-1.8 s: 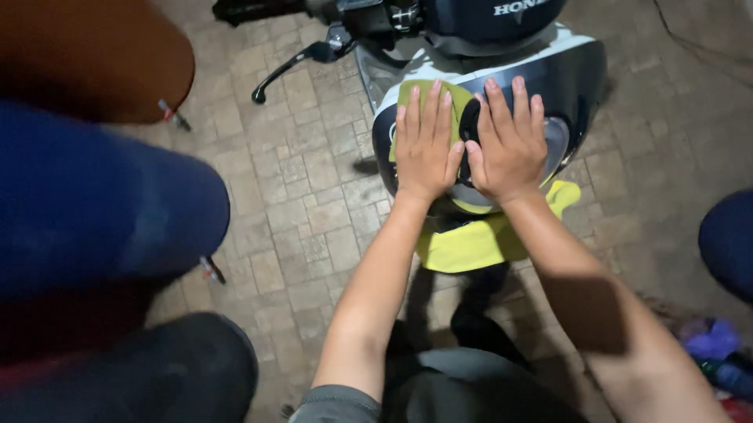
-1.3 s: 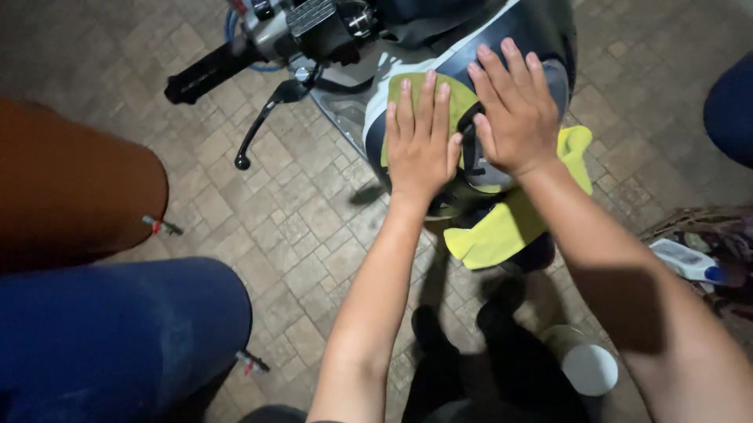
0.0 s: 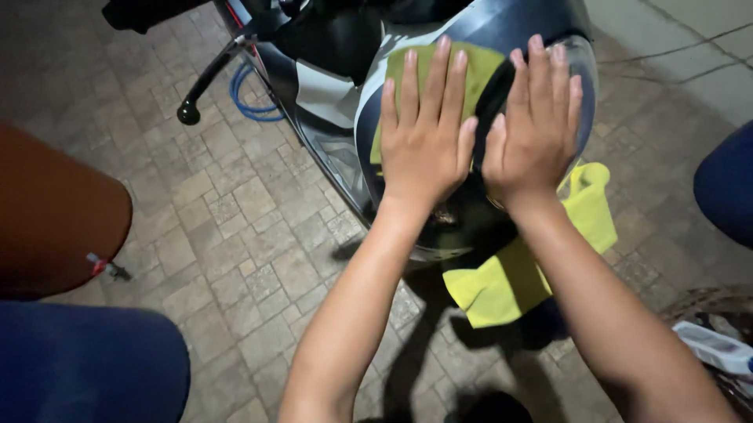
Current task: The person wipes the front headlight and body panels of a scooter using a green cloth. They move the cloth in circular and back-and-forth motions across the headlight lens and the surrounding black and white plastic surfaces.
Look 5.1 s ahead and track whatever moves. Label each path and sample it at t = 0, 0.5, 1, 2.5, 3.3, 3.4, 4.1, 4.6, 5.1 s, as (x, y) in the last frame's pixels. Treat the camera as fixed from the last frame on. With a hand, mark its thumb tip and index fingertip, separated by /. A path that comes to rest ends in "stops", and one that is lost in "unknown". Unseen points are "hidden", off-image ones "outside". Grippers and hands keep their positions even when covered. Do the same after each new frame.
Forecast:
olive green cloth: (435, 99) (427, 132) (418, 111) (424, 93) (423, 131) (423, 131) (427, 89) (428, 125) (434, 114)
left hand: (475, 117)/(461, 56) (462, 145)/(445, 96) (455, 118)/(437, 69) (460, 92)/(444, 41) (457, 143)/(445, 98) (456, 145)/(445, 99) (463, 92)/(450, 42) (459, 134)/(448, 86) (465, 127)/(463, 78)
right hand: (495, 115)/(519, 53) (491, 120)/(512, 58) (471, 130)/(495, 81) (475, 125)/(498, 76) (483, 134)/(497, 81) (483, 134)/(498, 80) (477, 128)/(502, 80) (486, 129)/(503, 80) (484, 135)/(504, 79)

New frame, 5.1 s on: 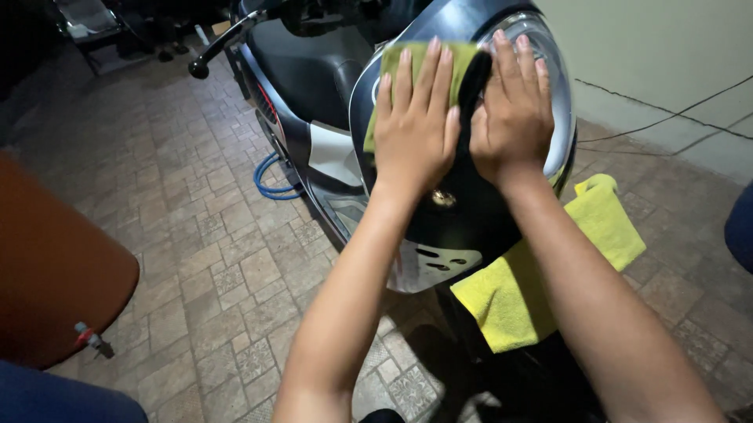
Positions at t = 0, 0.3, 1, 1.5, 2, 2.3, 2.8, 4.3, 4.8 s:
olive green cloth: (425, 96) (433, 87) (455, 66) (451, 71) (414, 85) (416, 147) (395, 98) (409, 82) (417, 136)
left hand: (458, 111)/(447, 52) (468, 94)/(457, 34) (488, 69)/(484, 10) (481, 77)/(473, 18) (441, 82)/(420, 31) (447, 155)/(425, 105) (421, 101)/(393, 51) (439, 82)/(413, 33) (451, 139)/(426, 89)
right hand: (478, 111)/(487, 49) (485, 106)/(490, 55) (495, 92)/(505, 66) (499, 97)/(509, 57) (490, 100)/(509, 47) (480, 102)/(506, 46) (469, 114)/(487, 54) stops

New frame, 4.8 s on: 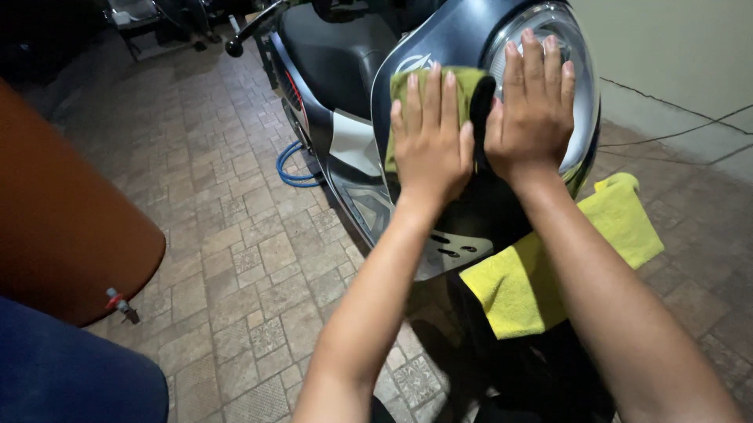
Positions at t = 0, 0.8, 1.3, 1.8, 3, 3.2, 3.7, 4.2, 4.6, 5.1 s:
olive green cloth: (438, 120) (431, 146) (419, 167) (416, 124) (422, 182) (413, 135) (441, 201) (431, 115) (450, 145) (455, 170)
left hand: (471, 125)/(450, 75) (459, 157)/(441, 108) (449, 179)/(421, 136) (447, 132)/(414, 85) (451, 191)/(419, 151) (439, 137)/(406, 94) (473, 213)/(450, 175) (463, 120)/(444, 71) (486, 149)/(468, 101) (491, 184)/(479, 136)
right hand: (491, 105)/(511, 44) (489, 107)/(507, 53) (483, 123)/(501, 71) (482, 123)/(502, 73) (484, 126)/(503, 74) (484, 126)/(503, 74) (487, 127)/(507, 74) (492, 127)/(508, 75) (514, 125)/(512, 77) (513, 132)/(511, 79)

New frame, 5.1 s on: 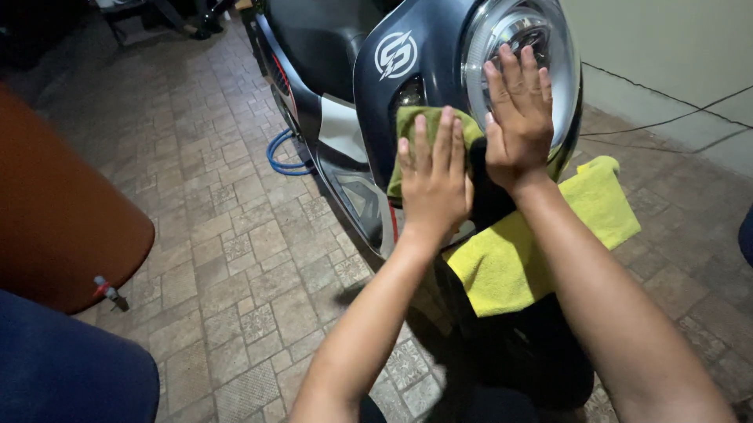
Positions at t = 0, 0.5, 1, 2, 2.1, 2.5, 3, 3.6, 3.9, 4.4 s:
olive green cloth: (435, 155) (422, 105) (433, 168) (395, 140) (396, 142) (408, 208) (430, 173) (430, 153) (433, 163) (425, 105)
left hand: (470, 170)/(458, 121) (455, 109)/(436, 57) (462, 180)/(454, 140) (425, 159)/(396, 107) (426, 163)/(395, 112) (436, 219)/(407, 187) (465, 188)/(449, 143) (467, 170)/(446, 116) (466, 175)/(451, 132) (453, 113)/(439, 56)
right hand: (490, 118)/(487, 64) (492, 119)/(489, 67) (491, 120)/(494, 64) (469, 125)/(483, 69) (459, 130)/(475, 75) (464, 130)/(474, 77) (472, 129)/(478, 79) (475, 126)/(478, 78) (477, 125)/(479, 76) (483, 122)/(484, 80)

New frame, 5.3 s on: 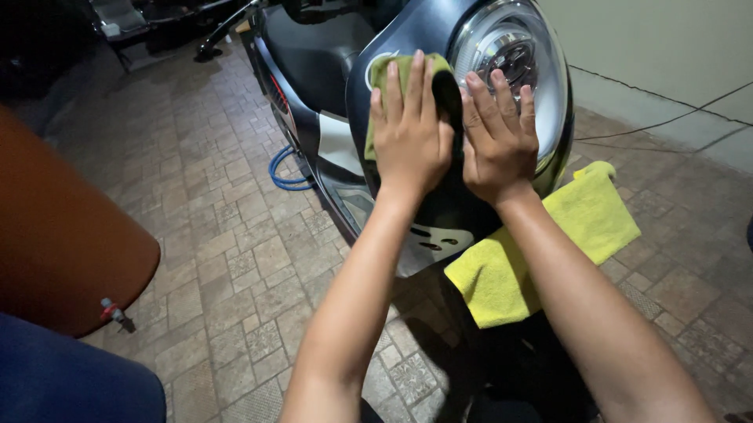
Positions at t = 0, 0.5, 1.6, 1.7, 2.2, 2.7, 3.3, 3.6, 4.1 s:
olive green cloth: (412, 106) (415, 91) (425, 120) (426, 119) (423, 81) (437, 15) outside outside outside
left hand: (443, 123)/(427, 63) (451, 100)/(434, 40) (424, 150)/(425, 97) (427, 139)/(415, 90) (429, 107)/(410, 58) (443, 31)/outside outside outside outside
right hand: (465, 127)/(461, 90) (470, 128)/(466, 89) (441, 144)/(444, 94) (435, 143)/(444, 89) (433, 109)/(441, 51) (454, 7)/outside outside outside outside

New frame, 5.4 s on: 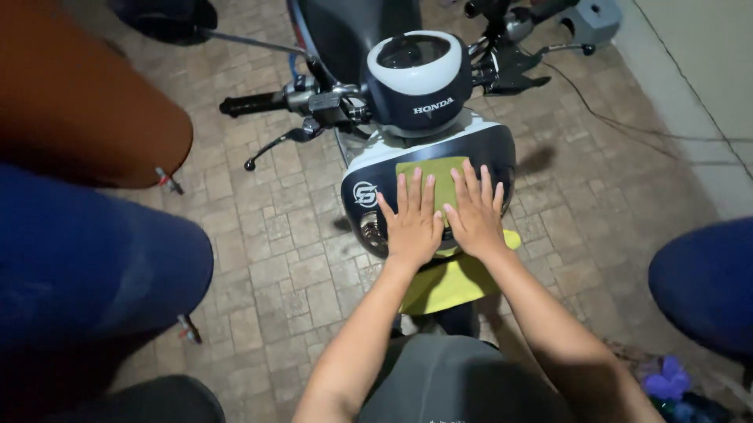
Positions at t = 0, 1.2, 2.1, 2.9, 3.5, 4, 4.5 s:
olive green cloth: (434, 193) (450, 180) (445, 187) (451, 184) (455, 185) (459, 194) (462, 218)
left hand: (439, 216)/(432, 178) (452, 198)/(438, 159) (455, 203)/(436, 166) (461, 203)/(444, 164) (465, 202)/(449, 164) (465, 215)/(457, 175) (466, 242)/(457, 206)
right hand: (447, 208)/(453, 171) (461, 191)/(461, 151) (461, 196)/(460, 156) (466, 196)/(467, 155) (470, 197)/(471, 155) (473, 210)/(477, 167) (472, 239)/(476, 198)

